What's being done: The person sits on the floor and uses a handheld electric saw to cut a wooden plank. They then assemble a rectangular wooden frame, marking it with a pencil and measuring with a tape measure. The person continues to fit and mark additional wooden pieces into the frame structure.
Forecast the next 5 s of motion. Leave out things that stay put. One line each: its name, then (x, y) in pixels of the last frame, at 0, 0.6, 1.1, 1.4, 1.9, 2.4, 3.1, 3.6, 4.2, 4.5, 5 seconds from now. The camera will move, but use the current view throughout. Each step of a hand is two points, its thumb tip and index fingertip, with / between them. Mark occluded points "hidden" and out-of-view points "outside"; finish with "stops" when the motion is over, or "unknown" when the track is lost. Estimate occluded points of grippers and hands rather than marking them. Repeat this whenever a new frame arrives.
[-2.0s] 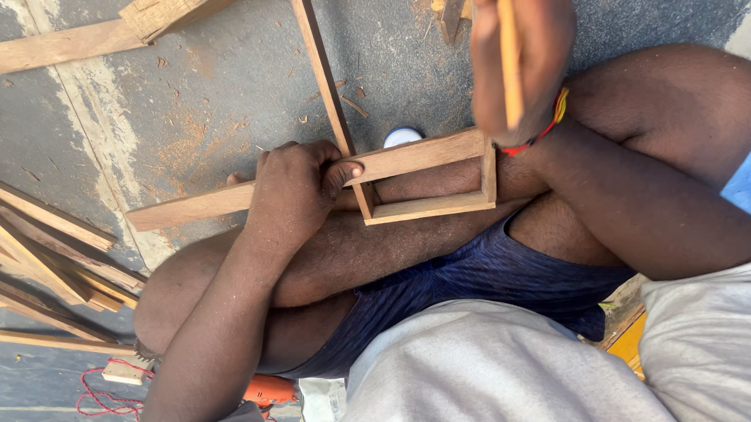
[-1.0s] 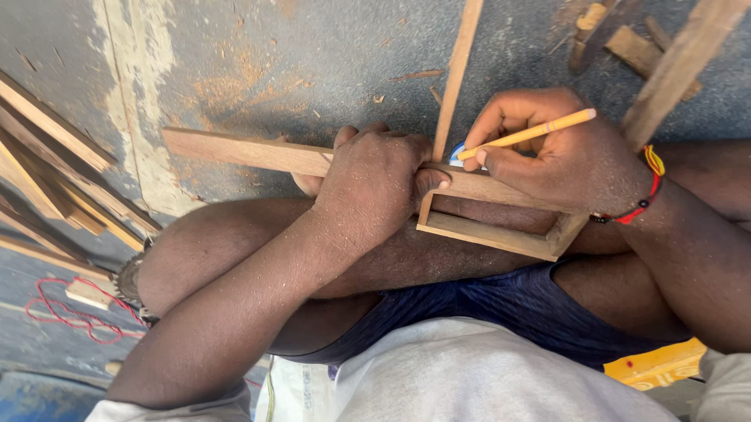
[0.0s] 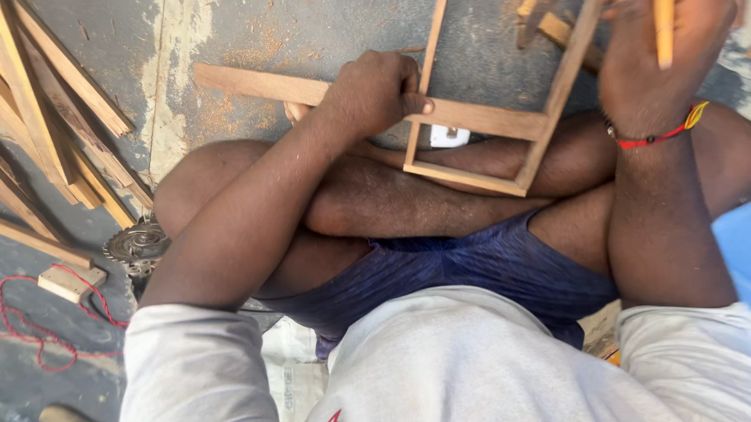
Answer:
long flat wooden strip: (370, 101) (380, 96) (379, 91) (364, 81) (379, 86) (344, 51) (353, 34) stops
rectangular wooden frame: (499, 59) (521, 7) outside outside outside outside outside outside outside stops
yellow pencil: (664, 29) (579, 7) outside (596, 33) (568, 58) (568, 43) (563, 40) (567, 15) outside stops
left hand: (429, 110)/(400, 104) (433, 111)/(415, 93) (413, 84)/(392, 82) (404, 75)/(380, 72) (387, 101)/(383, 71) (371, 52)/(376, 38) (375, 37)/(380, 19) stops
right hand: (638, 8)/(623, 21) outside outside (551, 53)/(568, 5) (534, 81)/(547, 36) (525, 60)/outside (528, 56)/(549, 2) (544, 15)/outside outside outside outside

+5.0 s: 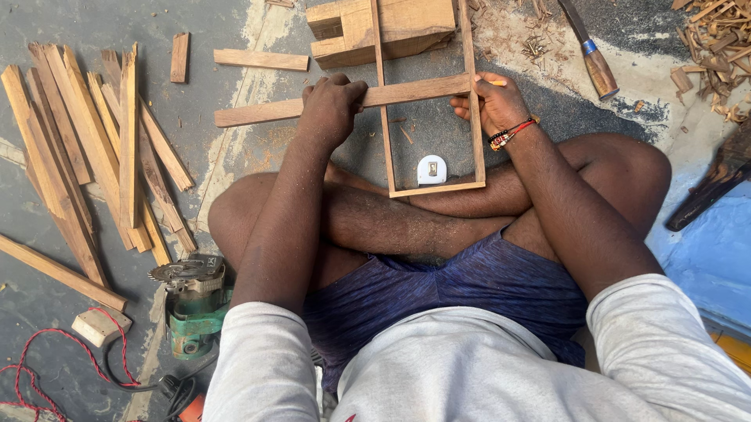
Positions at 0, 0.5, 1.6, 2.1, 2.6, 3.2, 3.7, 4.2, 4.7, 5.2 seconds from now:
long flat wooden strip: (344, 101) (343, 103) (331, 85) (333, 73) (326, 85) (357, 80) (366, 118) (374, 102) (379, 94) (384, 118)
rectangular wooden frame: (426, 76) (425, 79) (413, 57) (414, 47) (415, 49) (420, 61) (414, 48) (418, 58) (414, 59) (418, 74)
yellow pencil: (495, 81) (488, 83) (479, 68) (478, 50) (472, 66) hidden hidden hidden hidden (492, 91)
white tape measure: (432, 170) (432, 170) (432, 170) (432, 170) (432, 170) (418, 174) (420, 171) (538, 109) (538, 119) (539, 127)
left hand: (357, 104)/(364, 95) (355, 105)/(361, 98) (338, 88)/(351, 70) (333, 80)/(348, 55) (337, 86)/(352, 66) (365, 86)/(357, 56) (381, 114)/(365, 94) (373, 113)/(363, 101) (369, 121)/(360, 104) (380, 134)/(370, 120)
right hand: (475, 78)/(464, 79) (474, 77)/(461, 80) (465, 59)/(456, 49) (467, 38)/(461, 21) (461, 60)/(458, 40) (409, 188)/(424, 144) (413, 182)/(429, 143) (517, 115)/(546, 81) (521, 112)/(529, 93) (475, 87)/(468, 97)

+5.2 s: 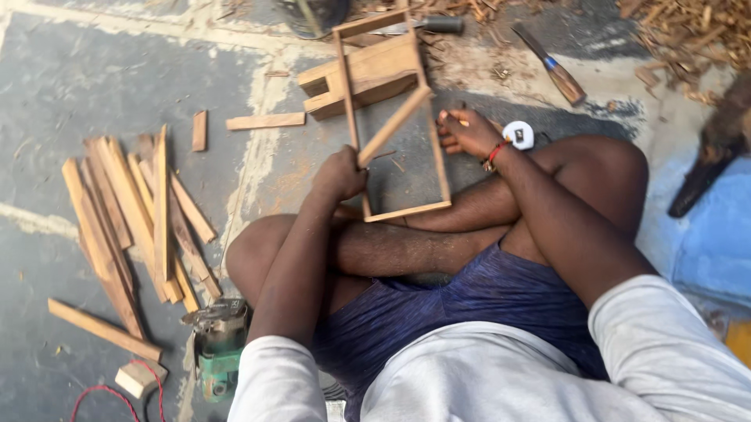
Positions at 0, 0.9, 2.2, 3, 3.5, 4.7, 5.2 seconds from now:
long flat wooden strip: (365, 156) (332, 154) (322, 171) (321, 155) stops
rectangular wooden frame: (390, 115) (394, 135) (385, 130) (377, 118) (380, 124) (381, 122) (378, 128)
yellow pencil: (460, 121) (450, 144) (437, 141) (439, 127) (428, 121) stops
left hand: (363, 171)/(353, 159) (347, 154)/(330, 151) (341, 168)/(340, 160) (335, 154)/(332, 149) (336, 160)/(333, 151) (335, 158)/(336, 149) (331, 154)/(333, 145)
right hand: (443, 119)/(440, 129) (435, 148)/(441, 153) (422, 140)/(421, 145) (424, 126)/(426, 119) (418, 129)/(410, 112) (411, 135)/(410, 113) (409, 139)/(410, 115)

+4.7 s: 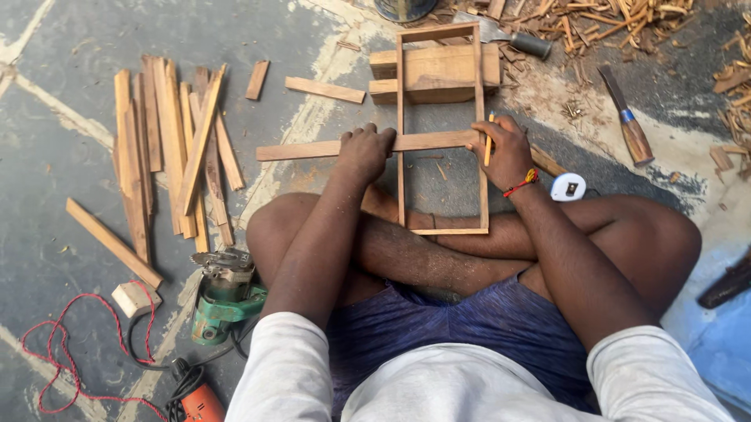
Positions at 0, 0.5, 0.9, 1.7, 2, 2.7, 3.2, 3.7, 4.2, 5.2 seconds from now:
yellow pencil: (488, 141) (486, 141) (497, 142) (508, 141) (504, 144) (513, 119) (439, 140) (421, 151) (425, 161) (424, 161)
right hand: (469, 147)/(475, 126) (465, 151)/(474, 127) (480, 146)/(479, 126) (493, 133)/(491, 120) (485, 140)/(489, 125) (501, 101)/(492, 99) (417, 137)/(418, 136) (403, 151)/(403, 147) (406, 152)/(407, 153) (406, 153)/(407, 155)

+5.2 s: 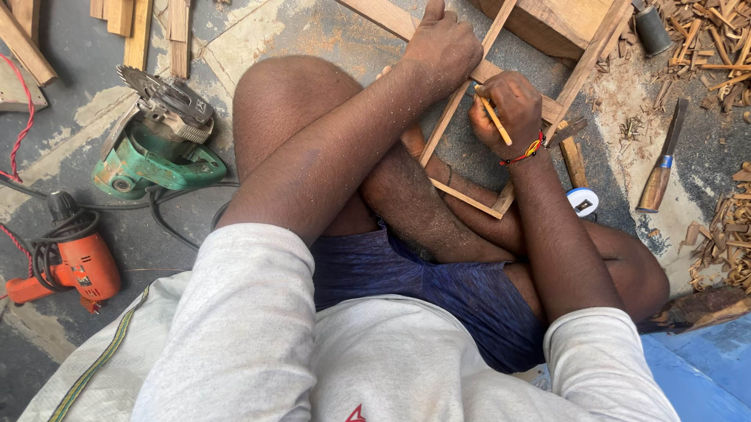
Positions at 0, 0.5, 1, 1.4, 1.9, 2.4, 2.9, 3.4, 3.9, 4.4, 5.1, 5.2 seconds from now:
long flat wooden strip: (444, 47) (443, 46) (442, 44) (443, 44) (442, 43) (443, 44) (438, 43) (438, 42) (439, 41) (424, 35) (446, 29) (460, 24)
rectangular wooden frame: (528, 68) (529, 66) (530, 64) (531, 63) (531, 61) (530, 64) (528, 64) (527, 62) (528, 62) (528, 66) (547, 79) (554, 90)
yellow pencil: (494, 120) (493, 118) (492, 120) (488, 120) (494, 120) (514, 106) (500, 112) (499, 112) (497, 113) (528, 108) (634, 139) (669, 164)
left hand: (458, 58)/(455, 56) (457, 61)/(455, 58) (457, 60)/(454, 56) (458, 58)/(455, 56) (460, 62)/(455, 56) (461, 60)/(456, 55) (459, 65)/(458, 56) (456, 66)/(457, 55) (458, 64)/(456, 55) (458, 59)/(455, 56) (479, 48)/(484, 56) (493, 54)/(505, 54)
right hand: (480, 93)/(482, 98) (482, 96)/(483, 98) (482, 93)/(482, 98) (480, 94)/(482, 98) (486, 89)/(485, 92) (495, 83)/(493, 88) (485, 90)/(485, 92) (487, 90)/(485, 90) (485, 89)/(484, 92) (510, 77)/(511, 80) (649, 94)/(638, 80) (706, 123)/(690, 102)

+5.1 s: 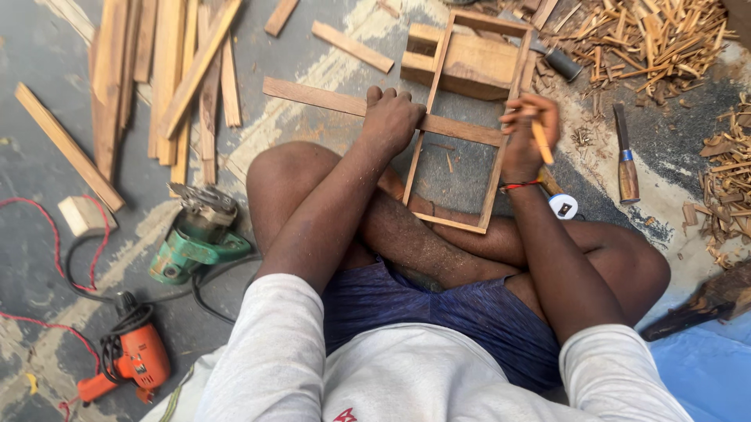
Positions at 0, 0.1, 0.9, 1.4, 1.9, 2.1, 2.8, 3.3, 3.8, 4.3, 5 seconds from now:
long flat wooden strip: (383, 111) (387, 105) (490, 119) (551, 177) (554, 172) (552, 172) (558, 173) (561, 178) (562, 179) (557, 178) (556, 178)
rectangular wooden frame: (469, 120) (473, 125) (484, 182) (466, 144) (469, 137) (466, 134) (465, 132) (472, 136) stops
yellow pencil: (541, 138) (580, 147) (547, 201) (589, 197) (585, 188) (585, 188) (586, 190) (587, 198) (571, 184) (540, 189) (537, 188)
left hand: (409, 115)/(417, 119) (416, 116)/(427, 114) (493, 112)/(472, 112) (416, 133)/(413, 137) (427, 135)/(422, 133) (428, 132)/(422, 131) (429, 130)/(429, 122) (504, 155)/(492, 153) (506, 160)/(502, 157) (504, 157)/(501, 154) (501, 158)/(495, 154)
right hand: (530, 106)/(524, 99) (583, 111)/(571, 101) (531, 179)/(558, 145) (567, 195)/(569, 173) (564, 188)/(568, 166) (564, 188)/(569, 168) (567, 189)/(571, 169) (574, 191)/(579, 172) (553, 166)/(554, 139) (521, 182)/(526, 154) (517, 179)/(523, 156)

